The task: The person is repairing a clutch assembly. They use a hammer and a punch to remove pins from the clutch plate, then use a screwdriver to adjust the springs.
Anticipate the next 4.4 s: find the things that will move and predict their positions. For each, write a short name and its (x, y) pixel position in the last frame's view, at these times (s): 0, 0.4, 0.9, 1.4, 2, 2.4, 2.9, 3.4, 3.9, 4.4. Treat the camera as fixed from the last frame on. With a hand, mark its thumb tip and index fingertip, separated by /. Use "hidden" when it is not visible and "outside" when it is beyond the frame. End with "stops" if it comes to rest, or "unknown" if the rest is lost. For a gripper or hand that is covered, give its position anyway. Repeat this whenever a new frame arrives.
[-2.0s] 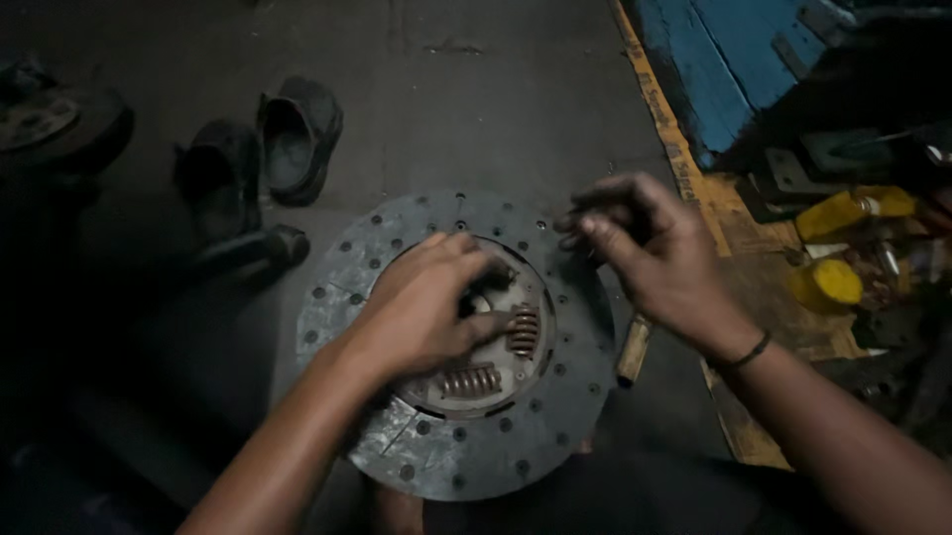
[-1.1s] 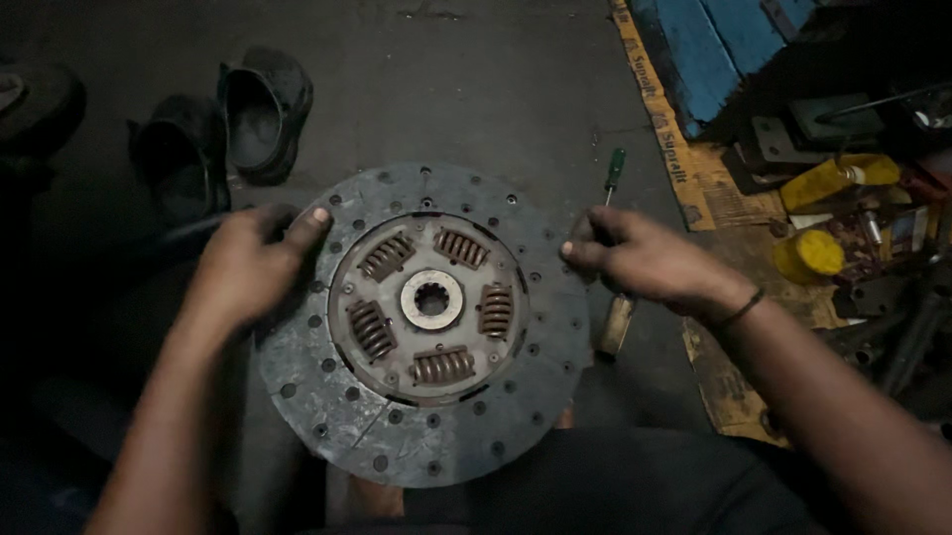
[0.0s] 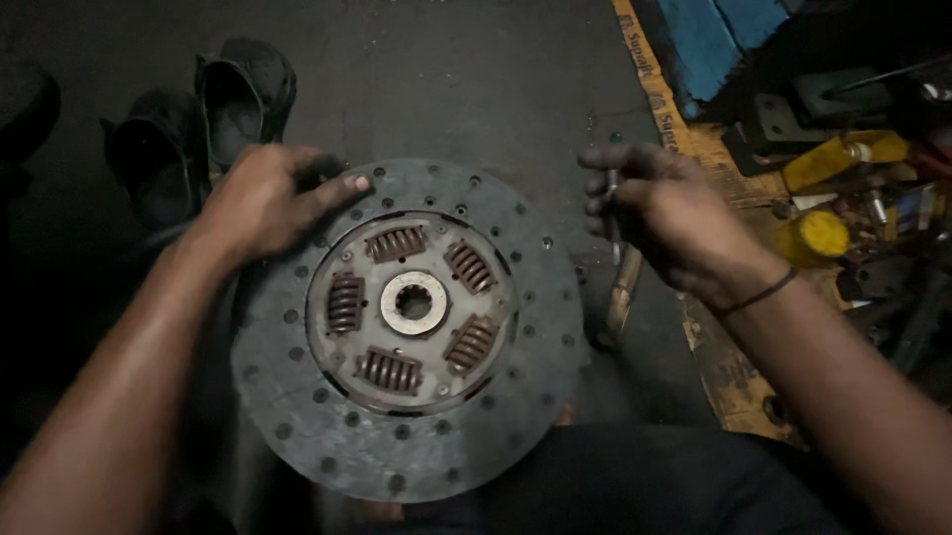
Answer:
slim metal punch: (613, 215) (582, 234) (580, 289) (586, 289) (581, 295) (599, 285) (580, 290) (553, 302) (525, 314) (524, 315)
left hand: (363, 188)/(337, 176) (456, 167)/(422, 142) (439, 165)/(406, 165) (427, 164)/(387, 169) (425, 158)/(371, 178) (424, 153)/(365, 178) (414, 157)/(361, 192) (406, 160)/(357, 195) (380, 159)/(336, 195) (386, 156)/(346, 197)
right hand: (596, 193)/(579, 165) (585, 235)/(575, 212) (599, 271)/(597, 259) (628, 289)/(589, 272) (628, 294)/(603, 282) (594, 300)/(599, 282) (603, 285)/(613, 279) (607, 284)/(591, 282) (538, 314)/(542, 295) (575, 306)/(537, 288)

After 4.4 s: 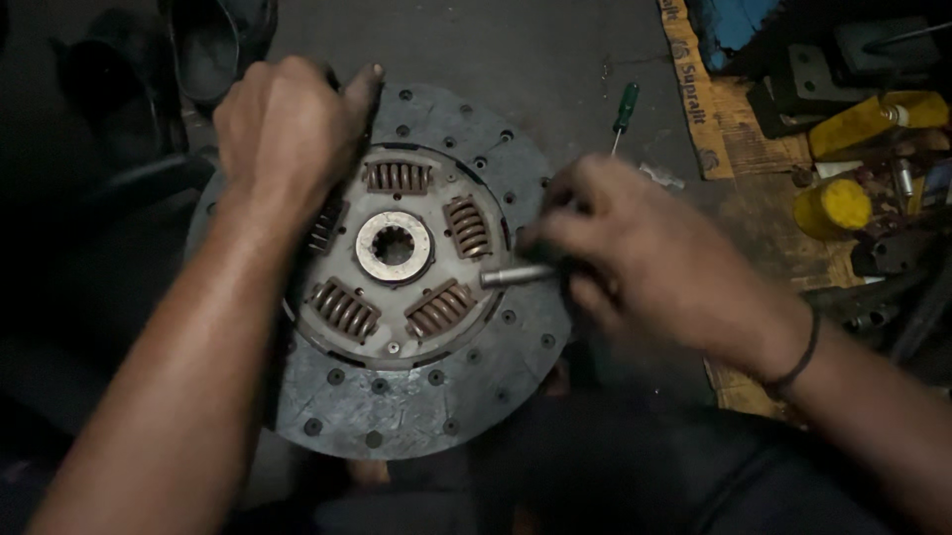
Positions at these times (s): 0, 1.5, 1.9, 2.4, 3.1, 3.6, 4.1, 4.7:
slim metal punch: (518, 275) (669, 204) (659, 250) (633, 262) (602, 276) hidden hidden (658, 244)
left hand: (377, 79)/(329, 125) (447, 67)/(393, 86) (447, 62)/(387, 85) (438, 65)/(378, 85) (438, 68)/(375, 78) (448, 67)/(390, 83) (458, 68)/(409, 67) (447, 69)/(398, 78)
right hand: (575, 271)/(535, 247) (655, 233)/(636, 223) (625, 282)/(632, 262) (658, 256)/(650, 252) (596, 266)/(634, 270) (604, 243)/(644, 245) (488, 229)/(561, 253) (776, 21)/(764, 166)

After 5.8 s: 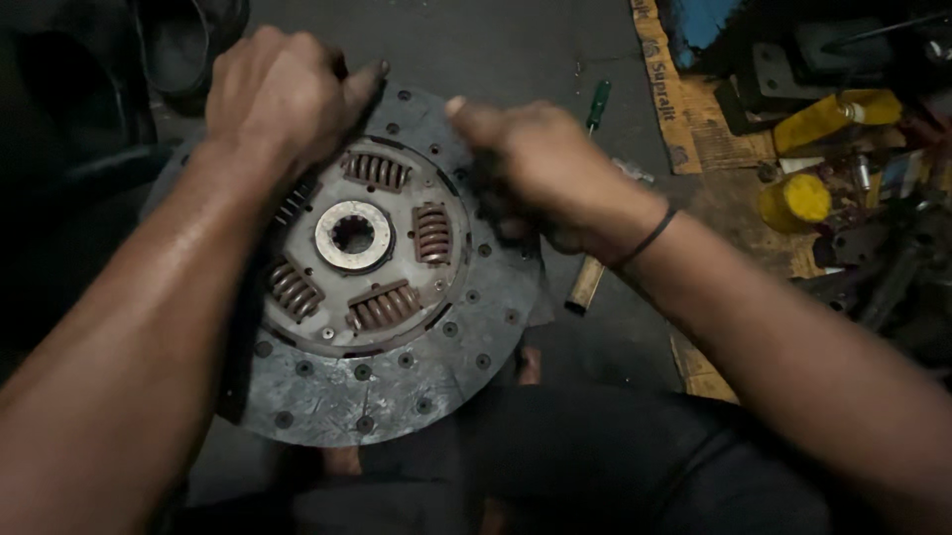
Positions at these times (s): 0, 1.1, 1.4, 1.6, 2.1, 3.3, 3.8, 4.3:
slim metal punch: hidden (557, 248) (577, 234) (569, 239) hidden hidden (548, 275) hidden
left hand: (377, 72)/(338, 81) (390, 62)/(342, 78) (399, 62)/(352, 78) (394, 64)/(353, 77) (398, 65)/(350, 83) (389, 64)/(336, 94) (393, 73)/(356, 56) (490, 161)/(435, 112)
right hand: (459, 111)/(493, 176) (614, 115)/(630, 196) (629, 93)/(642, 171) (657, 82)/(654, 183) (497, 133)/(534, 211) outside/(639, 126) (526, 221)/(522, 216) (580, 136)/(587, 134)

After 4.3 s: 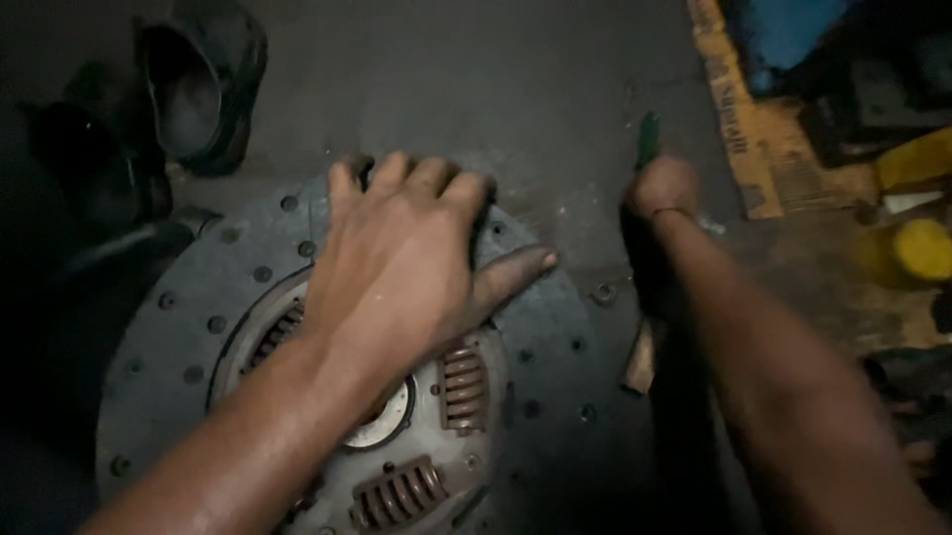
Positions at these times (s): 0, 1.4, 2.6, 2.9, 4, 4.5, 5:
round clutch plate with springs: (354, 413) (365, 402) stops
green-handled screwdriver: (647, 149) (767, 411) (738, 488) outside (750, 509) (793, 494) outside
left hand: (541, 268)/(470, 198) (538, 244)/(465, 185) (542, 240)/(429, 178) (533, 236)/(421, 178) (545, 249)/(434, 181) (541, 238)/(420, 174) (544, 239)/(429, 174)
right hand: (636, 176)/(644, 172) (935, 216)/(661, 364) (747, 383)/(718, 341) (727, 418)/(694, 355) (727, 365)/(705, 333) (770, 374)/(745, 309) (719, 378)/(692, 290)

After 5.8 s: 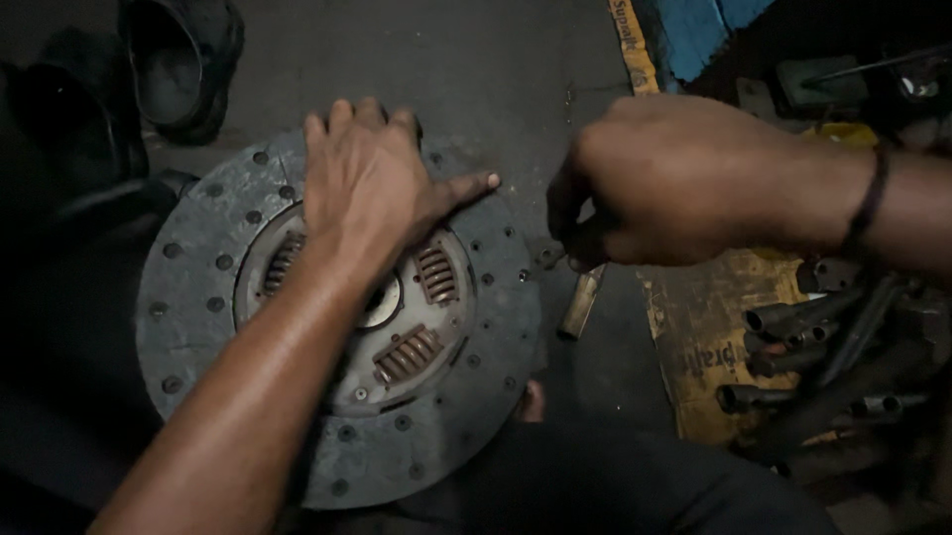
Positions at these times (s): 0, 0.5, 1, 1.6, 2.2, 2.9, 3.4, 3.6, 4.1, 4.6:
green-handled screwdriver: (573, 245) (580, 252) (589, 254) (562, 257) (540, 279) hidden hidden hidden hidden hidden
left hand: (491, 190)/(403, 142) (488, 188)/(399, 138) (487, 189)/(400, 140) (485, 184)/(397, 142) (476, 177)/(379, 132) (444, 162)/(384, 128) (283, 216)/(211, 146) (273, 231)/(190, 181) (255, 232)/(183, 170) (226, 228)/(140, 162)
right hand: (592, 244)/(566, 218) (598, 261)/(598, 235) (588, 272)/(598, 247) (621, 256)/(570, 219) (538, 289)/(547, 270) (512, 297)/(513, 259) (527, 298)/(539, 264) (548, 294)/(555, 284) (521, 245)/(519, 268) (535, 232)/(505, 238)

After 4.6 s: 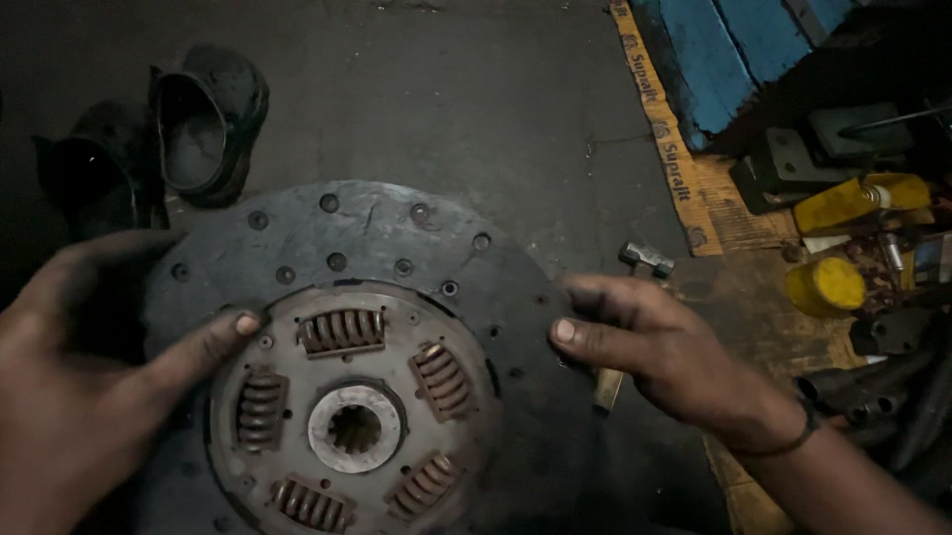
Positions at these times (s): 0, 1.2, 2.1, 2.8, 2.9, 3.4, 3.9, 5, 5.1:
round clutch plate with springs: (357, 416) (355, 409) (332, 396) (356, 377) (359, 377) (320, 383) (307, 389) (326, 387) (324, 385)
small metal nut: hidden hidden (565, 301) (538, 265) (544, 269) (524, 305) (522, 318) hidden hidden
left hand: (233, 325)/(148, 261) (269, 315)/(191, 254) (241, 311)/(170, 275) (177, 361)/(220, 392) (165, 362)/(214, 385) (119, 373)/(174, 387) (103, 361)/(147, 378) (116, 368)/(163, 355) (131, 368)/(171, 347)
right hand: (561, 325)/(528, 325) (535, 302)/(533, 315) (571, 317)/(559, 305) (539, 291)/(527, 252) (542, 295)/(540, 245) (491, 326)/(506, 283) (525, 340)/(497, 309) (507, 324)/(511, 288) (512, 322)/(518, 284)

